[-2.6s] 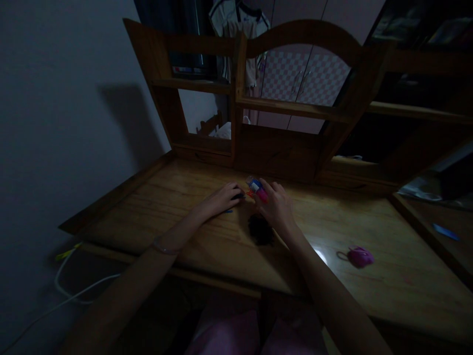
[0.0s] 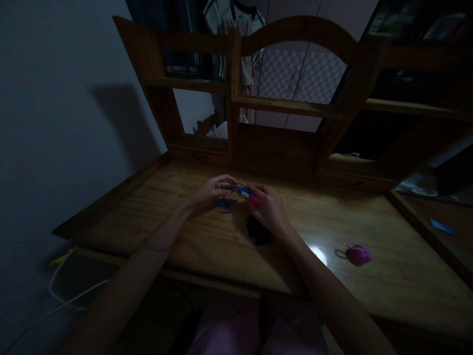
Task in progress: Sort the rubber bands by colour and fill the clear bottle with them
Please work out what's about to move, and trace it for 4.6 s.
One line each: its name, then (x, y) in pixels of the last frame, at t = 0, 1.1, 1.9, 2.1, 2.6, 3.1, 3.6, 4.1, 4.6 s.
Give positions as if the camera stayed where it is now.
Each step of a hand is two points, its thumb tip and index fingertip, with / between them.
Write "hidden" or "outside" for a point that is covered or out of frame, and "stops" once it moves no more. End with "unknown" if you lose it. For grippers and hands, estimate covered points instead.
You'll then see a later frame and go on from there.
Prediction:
clear plastic bottle: (249, 195) (253, 193) (254, 207) (249, 209) (247, 207) (248, 200) stops
bunch of blue rubber bands: (224, 205) (224, 205) (227, 204) (229, 205) (233, 205) (236, 195) stops
left hand: (233, 194)/(237, 184) (233, 194)/(233, 192) (222, 215)/(226, 199) (228, 214)/(233, 204) (233, 206)/(235, 203) (233, 192)/(237, 191) (231, 192)/(235, 188) (232, 186)/(233, 181) (233, 189)/(234, 179)
right hand: (252, 201)/(247, 186) (253, 198)/(252, 182) (259, 211)/(249, 199) (254, 214)/(245, 202) (250, 212)/(244, 198) (248, 205)/(246, 192) (247, 204)/(245, 189) (248, 203)/(245, 188) (244, 205)/(243, 190)

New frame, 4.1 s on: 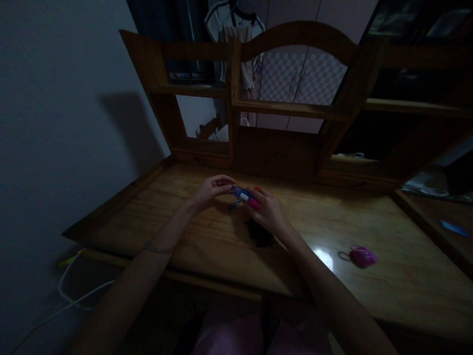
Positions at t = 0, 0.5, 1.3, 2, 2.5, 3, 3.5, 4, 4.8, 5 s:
clear plastic bottle: (248, 199) (246, 201) (247, 199) (248, 199) (254, 206) (251, 209) (248, 208) (247, 201) (252, 196) (259, 191)
bunch of blue rubber bands: (236, 192) (236, 195) (236, 193) (237, 193) (237, 207) (238, 206) (237, 205) (236, 196) (246, 191) (254, 186)
left hand: (233, 188)/(234, 183) (234, 191)/(235, 181) (233, 186)/(233, 181) (230, 181)/(229, 179) (234, 197)/(232, 198) (235, 210)/(241, 205) (236, 203)/(237, 201) (235, 194)/(240, 186) (233, 187)/(237, 184) (235, 197)/(244, 196)
right hand: (248, 205)/(246, 190) (245, 207)/(244, 192) (246, 206)/(244, 192) (246, 206)/(245, 190) (256, 210)/(250, 198) (253, 212)/(248, 201) (250, 213)/(246, 200) (246, 208)/(246, 193) (251, 202)/(251, 191) (258, 196)/(259, 186)

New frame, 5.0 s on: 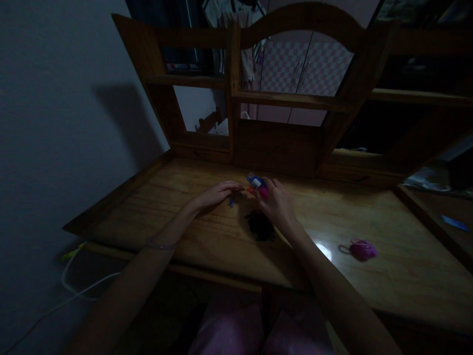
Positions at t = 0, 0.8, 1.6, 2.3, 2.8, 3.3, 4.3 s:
clear plastic bottle: (259, 185) (260, 186) (248, 193) stops
bunch of blue rubber bands: (254, 180) (255, 180) (240, 188) stops
left hand: (235, 191)/(245, 191) (235, 202)/(236, 202) (233, 183)/(232, 183) (234, 185)/(236, 185) (234, 186)/(234, 184) (235, 187)/(233, 186) (230, 176)/(233, 175)
right hand: (258, 190)/(260, 180) (259, 190)/(262, 179) (248, 200)/(246, 185) stops

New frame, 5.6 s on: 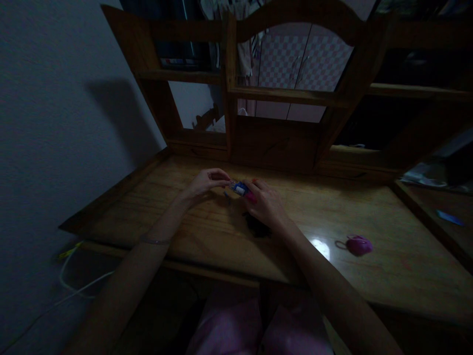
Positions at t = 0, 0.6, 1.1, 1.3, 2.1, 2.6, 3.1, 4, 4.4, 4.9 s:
bunch of blue rubber bands: (240, 187) (243, 186) (243, 187) (244, 188) (242, 190) (242, 186) (240, 188) (250, 178) (239, 187) (236, 188)
left hand: (231, 184)/(230, 179) (231, 201)/(230, 194) (227, 198)/(232, 197) (227, 199)/(231, 198) (233, 188)/(233, 187) (231, 183)/(234, 177) (235, 185)/(234, 178) (222, 166)/(223, 167) (233, 183)/(247, 183) (246, 167)/(240, 186)
right hand: (244, 198)/(242, 182) (246, 196)/(246, 182) (246, 196)/(246, 183) (246, 196)/(246, 183) (246, 199)/(243, 184) (246, 196)/(245, 181) (244, 199)/(242, 183) (244, 192)/(248, 178) (236, 198)/(237, 184) (236, 204)/(237, 186)

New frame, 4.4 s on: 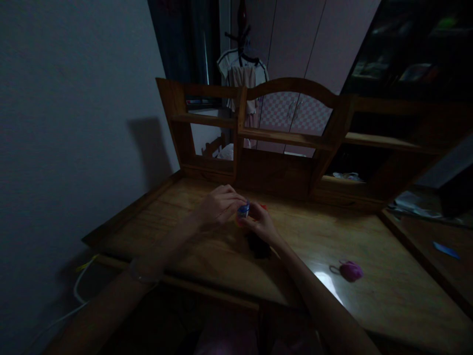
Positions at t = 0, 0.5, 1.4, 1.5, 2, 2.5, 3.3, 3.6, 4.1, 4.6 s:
clear plastic bottle: (242, 213) (240, 211) (241, 211) (241, 212) (241, 212) (240, 210) (240, 206) (239, 208) (243, 201) (294, 193)
bunch of blue rubber bands: (243, 210) (240, 211) (241, 208) (240, 209) (241, 210) (240, 211) (241, 210) (240, 209) (244, 204) (294, 195)
left hand: (241, 207)/(251, 207) (251, 194)/(245, 210) (246, 203)/(247, 194) (244, 202)/(245, 195) (247, 201)/(240, 203) (251, 193)/(242, 202) (247, 186)/(244, 198) (246, 179)/(242, 191) (245, 161)/(240, 181) (261, 196)/(261, 197)
right hand: (241, 220)/(242, 207) (240, 225)/(241, 209) (244, 224)/(246, 203) (245, 224)/(246, 204) (241, 224)/(241, 208) (240, 224)/(242, 208) (240, 223)/(241, 208) (240, 223)/(241, 208) (244, 217)/(246, 202) (292, 207)/(294, 197)

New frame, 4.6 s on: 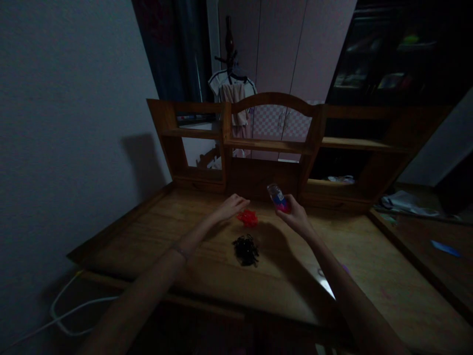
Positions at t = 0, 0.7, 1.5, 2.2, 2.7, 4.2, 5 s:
clear plastic bottle: (279, 198) (278, 227) (270, 227) (264, 223) (266, 219) (263, 220) (262, 220)
bunch of blue rubber bands: (279, 200) (278, 227) (269, 227) (262, 223) (264, 219) (260, 218) (260, 219)
left hand: (248, 203)/(249, 205) (252, 211)/(252, 218) (249, 233)/(253, 220) (251, 221)/(253, 218) (249, 221)/(255, 214) (247, 210)/(244, 205) (249, 206)/(248, 199)
right hand: (278, 212)/(280, 202) (286, 235)/(278, 218) (284, 236)/(273, 221) (272, 234)/(264, 217) (271, 228)/(268, 213) (265, 229)/(263, 214) (265, 230)/(262, 216)

